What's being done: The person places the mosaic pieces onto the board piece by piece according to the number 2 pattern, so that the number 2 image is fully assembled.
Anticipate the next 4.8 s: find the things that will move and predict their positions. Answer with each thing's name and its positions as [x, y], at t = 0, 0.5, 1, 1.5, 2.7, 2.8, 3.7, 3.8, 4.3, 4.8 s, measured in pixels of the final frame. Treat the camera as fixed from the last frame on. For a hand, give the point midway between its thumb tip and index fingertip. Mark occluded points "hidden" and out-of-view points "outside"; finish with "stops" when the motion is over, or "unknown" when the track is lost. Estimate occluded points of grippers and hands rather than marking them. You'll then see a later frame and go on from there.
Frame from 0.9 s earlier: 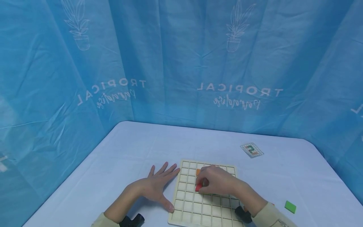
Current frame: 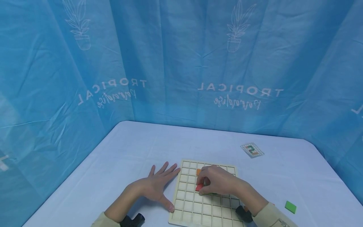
right hand: [194, 189] [195, 187] [204, 178] [215, 180] [242, 189] [244, 189] [260, 196] [262, 196] [273, 199] [282, 206]

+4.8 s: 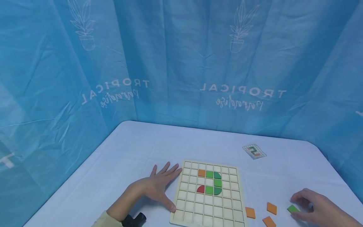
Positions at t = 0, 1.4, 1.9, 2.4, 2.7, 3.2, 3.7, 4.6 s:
green square tile: [293, 210] [295, 212] [293, 205] [283, 198] [274, 194] [262, 186] [247, 183] [230, 180]
right hand: [284, 208] [289, 211] [285, 205] [276, 199] [267, 195] [254, 187] [242, 183] [224, 180]

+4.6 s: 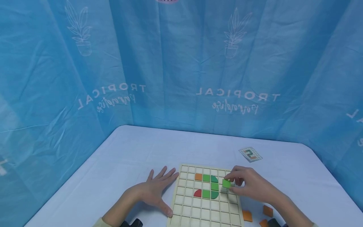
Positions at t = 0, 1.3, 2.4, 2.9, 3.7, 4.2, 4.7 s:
green square tile: [226, 183] [211, 188] [201, 196] [194, 201] [192, 201] [195, 202] [197, 202]
right hand: [221, 184] [207, 188] [196, 197] [192, 199] [188, 200] [190, 202] [192, 202]

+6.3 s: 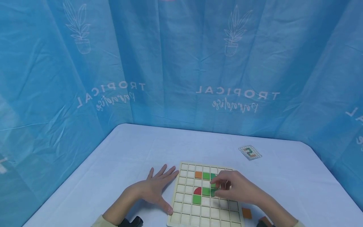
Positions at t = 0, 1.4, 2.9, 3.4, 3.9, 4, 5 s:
orange square tile: [247, 213] [247, 213] [243, 205] [230, 202] [219, 202] [215, 203] [200, 207]
right hand: [208, 188] [239, 204] [238, 205] [226, 201] [214, 200] [211, 201] [195, 206]

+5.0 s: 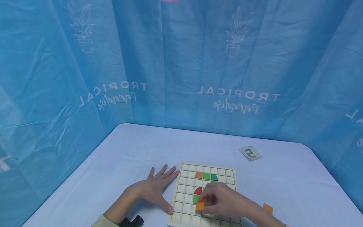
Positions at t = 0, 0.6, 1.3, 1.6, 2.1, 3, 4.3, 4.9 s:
orange square tile: [268, 209] [268, 209] [268, 209] [268, 209] [268, 209] [268, 209] [266, 207] [251, 198]
right hand: [196, 206] [192, 210] [201, 203] [212, 199] [228, 196] [258, 201] [260, 206] [244, 198]

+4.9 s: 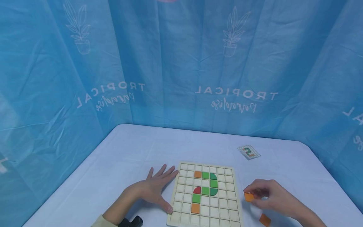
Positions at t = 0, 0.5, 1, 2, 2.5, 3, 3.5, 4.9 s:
orange square tile: [249, 197] [233, 199] [222, 198] [206, 202] [205, 208] stops
right hand: [243, 196] [228, 197] [216, 196] [201, 202] [199, 208] [199, 210] [206, 201] [252, 209]

